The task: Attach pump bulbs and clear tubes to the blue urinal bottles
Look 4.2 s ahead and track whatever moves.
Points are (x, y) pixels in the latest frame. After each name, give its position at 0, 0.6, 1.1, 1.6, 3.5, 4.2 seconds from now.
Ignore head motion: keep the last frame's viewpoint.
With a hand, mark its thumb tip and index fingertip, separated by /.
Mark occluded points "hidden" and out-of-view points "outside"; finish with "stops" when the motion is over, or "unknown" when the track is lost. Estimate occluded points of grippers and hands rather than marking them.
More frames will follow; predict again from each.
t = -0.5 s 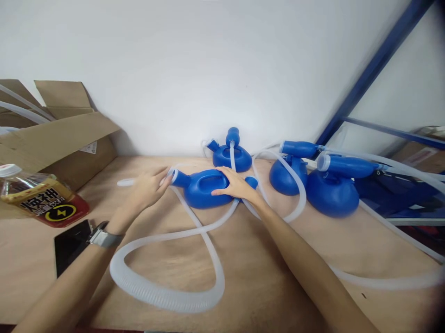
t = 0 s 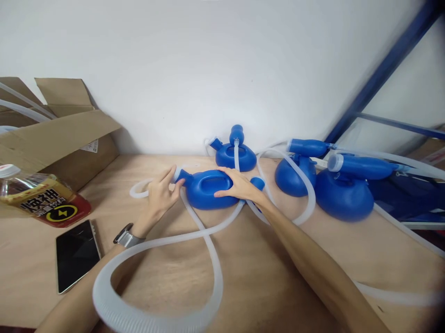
blue urinal bottle: (210, 190) (212, 195) (212, 196) (205, 195) (192, 178) (194, 179)
blue pump bulb: (257, 184) (257, 184) (257, 184) (257, 184) hidden (175, 136)
clear corrugated tube: (153, 322) (91, 293) (91, 295) (96, 304) hidden (107, 308)
left hand: (182, 177)/(177, 166) (188, 170)/(185, 163) (191, 170)/(189, 165) (188, 167)/(187, 173) (183, 169)/(182, 164) (171, 147)/(173, 146)
right hand: (213, 195)/(213, 169) (213, 187)/(203, 175) (211, 187)/(203, 173) (204, 183)/(192, 177) unknown

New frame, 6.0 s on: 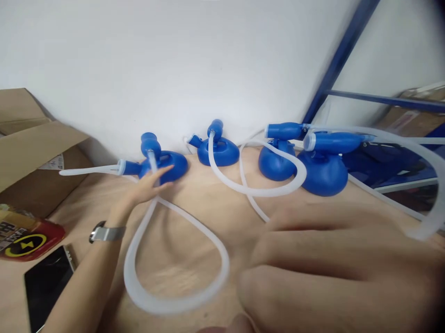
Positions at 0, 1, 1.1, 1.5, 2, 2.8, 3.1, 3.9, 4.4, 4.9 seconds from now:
blue urinal bottle: (218, 153) (214, 157) (213, 159) (202, 200) (203, 199) (208, 195) (206, 197) (207, 198) (200, 210) (200, 210)
blue pump bulb: (216, 129) (213, 134) (211, 135) (198, 167) (199, 167) (206, 164) (206, 164) (206, 165) (198, 170) (201, 169)
clear corrugated tube: (282, 191) (265, 211) (265, 213) (287, 285) (286, 283) (286, 279) (286, 279) (286, 279) (283, 292) (285, 287)
left hand: (171, 183)/(170, 167) (185, 229)/(185, 214) (182, 221)/(182, 208) (182, 183)/(181, 180) (164, 161)/(168, 170) (166, 206)/(172, 180) (179, 179)/(168, 183) (172, 185)/(157, 192) (189, 165)/(190, 160) (194, 168)/(193, 158)

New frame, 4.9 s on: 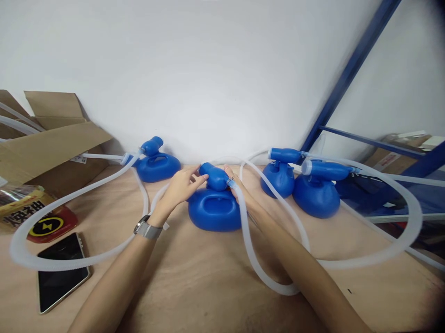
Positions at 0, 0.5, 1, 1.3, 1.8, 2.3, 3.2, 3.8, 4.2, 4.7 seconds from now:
blue pump bulb: (215, 177) (217, 160) (217, 197) (220, 176) (215, 192) (225, 175) (219, 181) (225, 162) (223, 169) (222, 167)
clear corrugated tube: (282, 290) (281, 284) (287, 292) (287, 295) (281, 307) (286, 298) (290, 281) (285, 279) stops
white plastic ring cap: hidden (215, 137) (191, 190) (205, 159) (199, 170) (184, 174) (198, 175) (181, 189) stops
left hand: (208, 175)/(206, 167) (215, 183)/(222, 162) (187, 161)/(195, 166) (205, 181)/(207, 152) (193, 167)/(197, 168) (181, 168)/(179, 170) (204, 178)/(195, 184) (187, 194)/(177, 193) (193, 187)/(190, 184) (195, 190)/(195, 176)
right hand: (222, 163)/(210, 168) (210, 181)/(223, 141) (222, 221)/(202, 172) (219, 202)/(212, 157) (218, 217)/(201, 174) (225, 198)/(225, 166) (224, 191)/(209, 166) (221, 170)/(231, 154) (219, 176)/(224, 166) (218, 174)/(222, 166)

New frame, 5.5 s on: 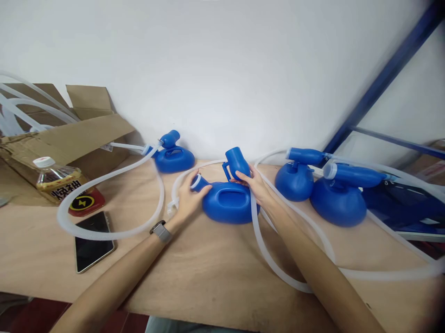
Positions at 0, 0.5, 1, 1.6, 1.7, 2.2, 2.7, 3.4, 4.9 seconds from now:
blue pump bulb: (238, 165) (237, 164) (240, 161) (244, 173) (244, 174) (227, 166) (211, 160) (205, 163) (202, 167)
clear corrugated tube: (298, 285) (297, 285) (305, 284) (309, 283) (309, 284) (306, 277) (299, 271) (292, 272) (290, 275)
white plastic ring cap: (187, 191) (187, 191) (199, 182) (227, 161) (226, 161) (210, 154) (197, 143) hidden hidden
left hand: (209, 184)/(198, 167) (187, 170)/(193, 171) (190, 175)/(187, 174) (230, 168)/(227, 151) (230, 169)/(227, 152) (215, 158)/(211, 147) (199, 144)/(196, 136) (190, 140)/(192, 144) (193, 136)/(197, 145)
right hand: (234, 171)/(238, 162) (234, 171)/(237, 162) (243, 177)/(243, 150) (247, 189)/(241, 156) (246, 189)/(240, 156) (241, 177)/(243, 155) (239, 171)/(240, 173) (236, 173)/(238, 180) (234, 185)/(235, 193)

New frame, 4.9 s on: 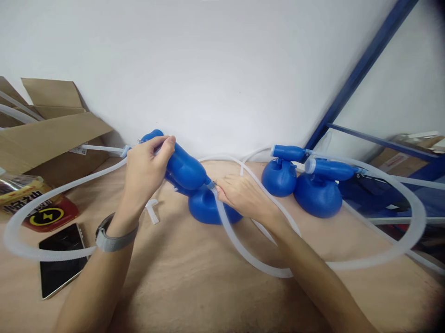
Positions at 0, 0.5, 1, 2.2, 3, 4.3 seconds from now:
blue pump bulb: (185, 169) (187, 165) (202, 165) (221, 174) (213, 171) (216, 169)
clear corrugated tube: (277, 272) (280, 268) (274, 238) (265, 273) (265, 273) (269, 276)
left hand: (173, 138)/(178, 147) (168, 134)/(173, 154) (179, 138)/(186, 145) (185, 162)/(203, 131) (166, 193)/(168, 188) (186, 149)/(199, 135)
right hand: (219, 186)/(221, 194) (212, 185)/(209, 162) (218, 173)/(216, 175) (223, 182)/(221, 158) (212, 177)/(216, 161) (228, 157)/(217, 162)

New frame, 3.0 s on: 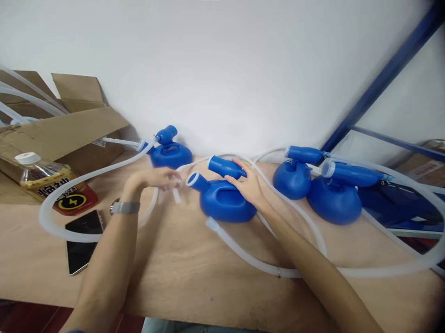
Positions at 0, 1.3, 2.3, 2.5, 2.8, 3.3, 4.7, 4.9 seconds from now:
blue pump bulb: (226, 168) (231, 167) (231, 162) (229, 165) (231, 164) (230, 165) (235, 170) (235, 174)
clear corrugated tube: (280, 272) (285, 277) (284, 285) (283, 285) (283, 286) (281, 284) (284, 283) (284, 282)
left hand: (179, 188)/(180, 183) (206, 145)/(216, 132) (202, 175)/(199, 162) (210, 186)/(197, 164) (211, 181)/(199, 165) (207, 182)/(199, 164) (205, 174)/(202, 163) (203, 172)/(196, 162)
right hand: (225, 175)/(229, 159) (245, 156)/(232, 160) (245, 158)/(237, 165) (243, 159)/(235, 166) (243, 158)/(238, 165) (244, 158)/(240, 164) (242, 167)/(242, 170) (238, 174)/(242, 172)

